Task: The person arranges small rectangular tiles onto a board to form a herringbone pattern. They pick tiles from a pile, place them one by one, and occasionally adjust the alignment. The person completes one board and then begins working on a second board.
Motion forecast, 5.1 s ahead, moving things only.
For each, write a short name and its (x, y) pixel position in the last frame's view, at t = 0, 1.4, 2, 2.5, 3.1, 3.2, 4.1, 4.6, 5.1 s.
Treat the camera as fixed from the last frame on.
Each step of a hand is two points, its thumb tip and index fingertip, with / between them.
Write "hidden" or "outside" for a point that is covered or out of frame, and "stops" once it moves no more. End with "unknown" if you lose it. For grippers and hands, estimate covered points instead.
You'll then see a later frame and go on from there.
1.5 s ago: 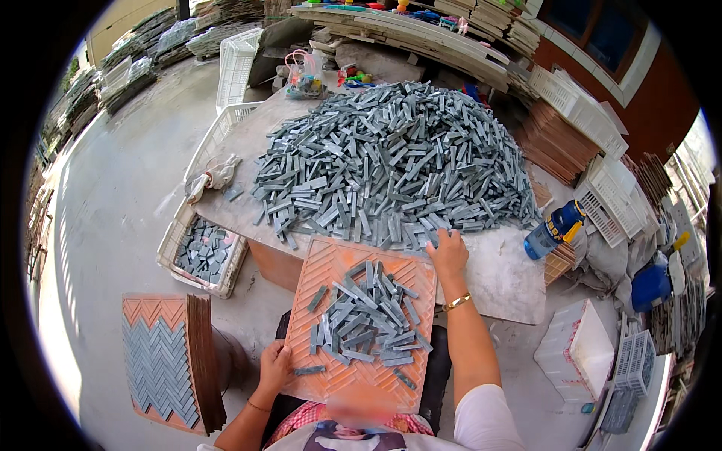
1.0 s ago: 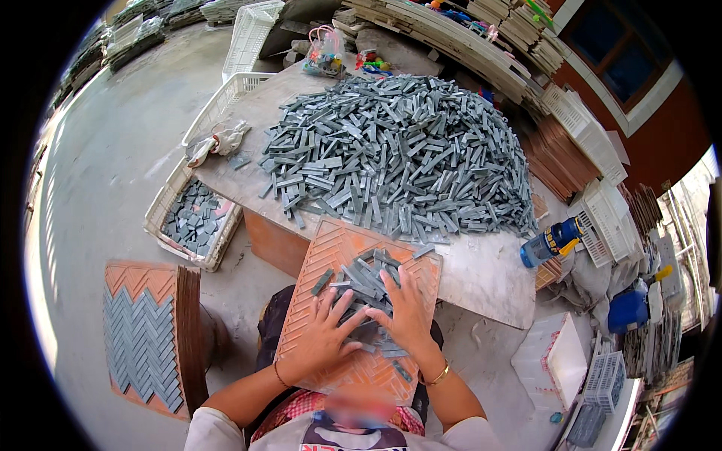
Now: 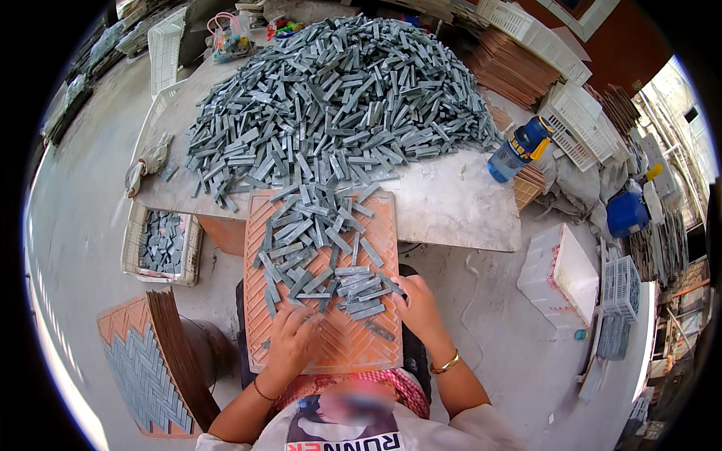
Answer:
grey rectangular tile: (269, 343) (269, 343) (281, 338) (275, 340) (276, 340) (276, 340) (300, 347) stops
grey rectangular tile: hidden (364, 343) (354, 349) (344, 346) (339, 334) stops
grey rectangular tile: (380, 331) (380, 331) (380, 331) (380, 331) (380, 331) (380, 331) (377, 336) (367, 335) (364, 329)
left hand: (317, 329)/(318, 314) (346, 335)/(348, 333) (278, 344)/(279, 336) (276, 352)/(270, 339) (280, 351)/(274, 334) (281, 351)/(274, 334) (296, 358)/(292, 346) stops
right hand: (394, 293)/(396, 279) (374, 354)/(377, 337) (364, 361)/(367, 348) (356, 355)/(357, 342) (349, 342)/(350, 330) (347, 341)/(349, 329) (389, 342)/(389, 330) (385, 333)/(378, 325) (380, 326)/(375, 316)

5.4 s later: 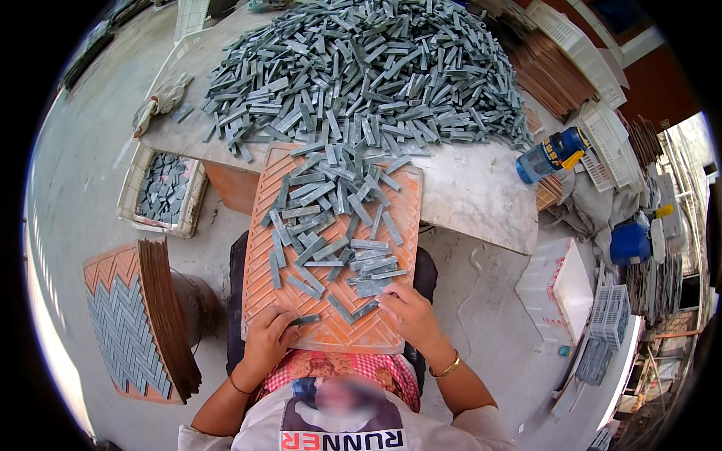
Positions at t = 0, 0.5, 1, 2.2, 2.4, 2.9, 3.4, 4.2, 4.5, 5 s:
grey rectangular tile: (305, 320) (301, 321) (301, 321) (303, 320) (306, 316) (313, 312) (297, 310) (320, 300) (320, 297) (313, 301)
grey rectangular tile: hidden hidden hidden hidden hidden hidden hidden (393, 275) (399, 290) (405, 306)
left hand: (294, 328)/(293, 318) (292, 330)/(290, 318) (293, 330)/(291, 318) (295, 328)/(293, 315) (297, 325)/(294, 312) (307, 324)/(302, 313) (291, 322)/(286, 309) (316, 314)/(309, 308) (319, 313)/(310, 306) (279, 321)/(277, 317)
right hand: (382, 309)/(380, 298) (376, 309)/(373, 301) (380, 298)/(379, 282) (370, 313)/(365, 306) (358, 313)/(358, 301) (367, 310)/(370, 305) (318, 302)/(319, 285) (389, 288)/(392, 274) (399, 302)/(399, 288) (404, 313)/(408, 301)

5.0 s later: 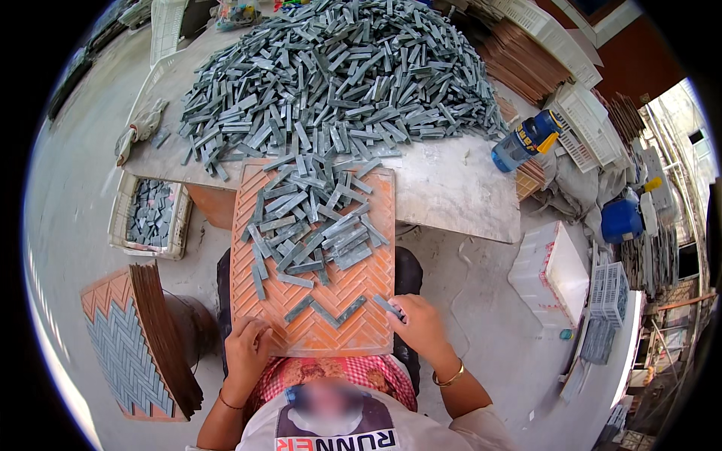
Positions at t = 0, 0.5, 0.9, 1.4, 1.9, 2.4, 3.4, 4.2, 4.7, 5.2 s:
grey rectangular tile: (388, 307) (377, 316) stops
grey rectangular tile: hidden hidden hidden hidden hidden (332, 276) (274, 311) (271, 306) stops
left hand: (268, 332)/(266, 328) (265, 328)/(264, 325) (261, 327)/(262, 324) (257, 326)/(258, 322) (276, 328)/(274, 325) (285, 283)/(282, 264) unknown
right hand: (390, 314)/(392, 301) (380, 325)/(385, 314) (378, 323)/(383, 310) (382, 320)/(383, 309) (375, 324)/(379, 311) (338, 285)/(345, 264) (292, 321)/(298, 309) (283, 314)/(299, 306) stops

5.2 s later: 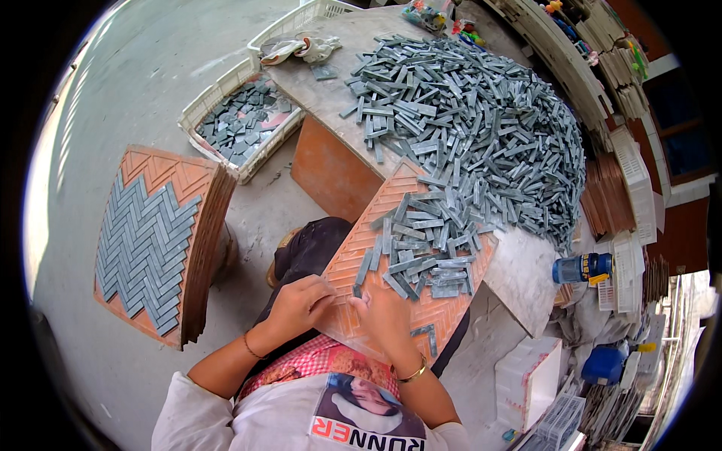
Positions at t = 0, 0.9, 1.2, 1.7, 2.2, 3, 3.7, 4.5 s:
bunch of loose grey tiles: (429, 242) (429, 242) (429, 242) (429, 242) (427, 242) (432, 235) (438, 226) (441, 221)
grey rectangular tile: (363, 267) (361, 263) (340, 277) (338, 285) (343, 283) stops
left hand: (329, 299)/(331, 293) (316, 287)/(317, 283) (313, 283)/(316, 275) (323, 295)/(328, 281) (328, 294)/(334, 280) (372, 269)/(396, 230) (418, 219)/(419, 186) (376, 202)/(380, 180)
right hand: (351, 301)/(369, 301) (364, 276)/(369, 281) (355, 280)/(357, 277) (350, 281)/(352, 275) (399, 275)/(406, 254) (389, 273)/(397, 252) (417, 225)/(428, 212) (407, 290)/(419, 285)

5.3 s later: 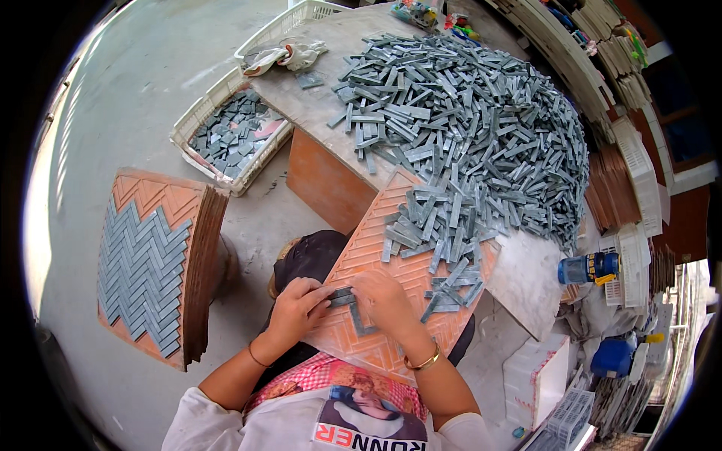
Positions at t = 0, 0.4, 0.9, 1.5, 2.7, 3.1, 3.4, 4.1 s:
grey rectangular tile: (387, 249) (387, 249) (359, 280) (350, 281) (350, 281) (350, 281) (350, 281) hidden
grey rectangular tile: hidden (396, 243) (396, 243) (392, 245) (357, 272) stops
grey rectangular tile: hidden hidden hidden hidden (428, 314) (427, 312) (393, 304) (360, 304)
left hand: (325, 303)/(329, 291) (324, 303)/(328, 294) (318, 299)/(321, 291) (326, 295)/(328, 285) (339, 275)/(340, 271) (335, 273)/(340, 267) (322, 288)/(329, 280) (347, 308)/(354, 297)
right hand: (359, 286)/(359, 280) (386, 261)/(394, 257) (376, 272)/(376, 271) (386, 262)/(389, 251) (426, 271)/(426, 263) (430, 315)/(445, 308) (385, 315)/(397, 310) (356, 317)/(364, 310)

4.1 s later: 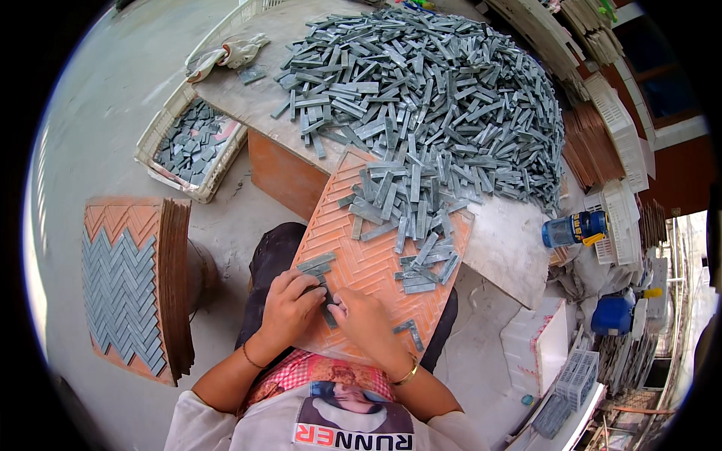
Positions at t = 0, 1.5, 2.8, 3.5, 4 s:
grey rectangular tile: hidden hidden (373, 285) (347, 285) (343, 281)
left hand: (318, 300)/(322, 289) (316, 336)/(322, 313) (337, 309)/(341, 287) (320, 331)/(324, 320) (315, 330)/(321, 316)
right hand: (329, 309)/(336, 300) (343, 307)/(344, 287) (379, 298)/(384, 289) (350, 299)/(359, 291) (343, 296)/(351, 281)

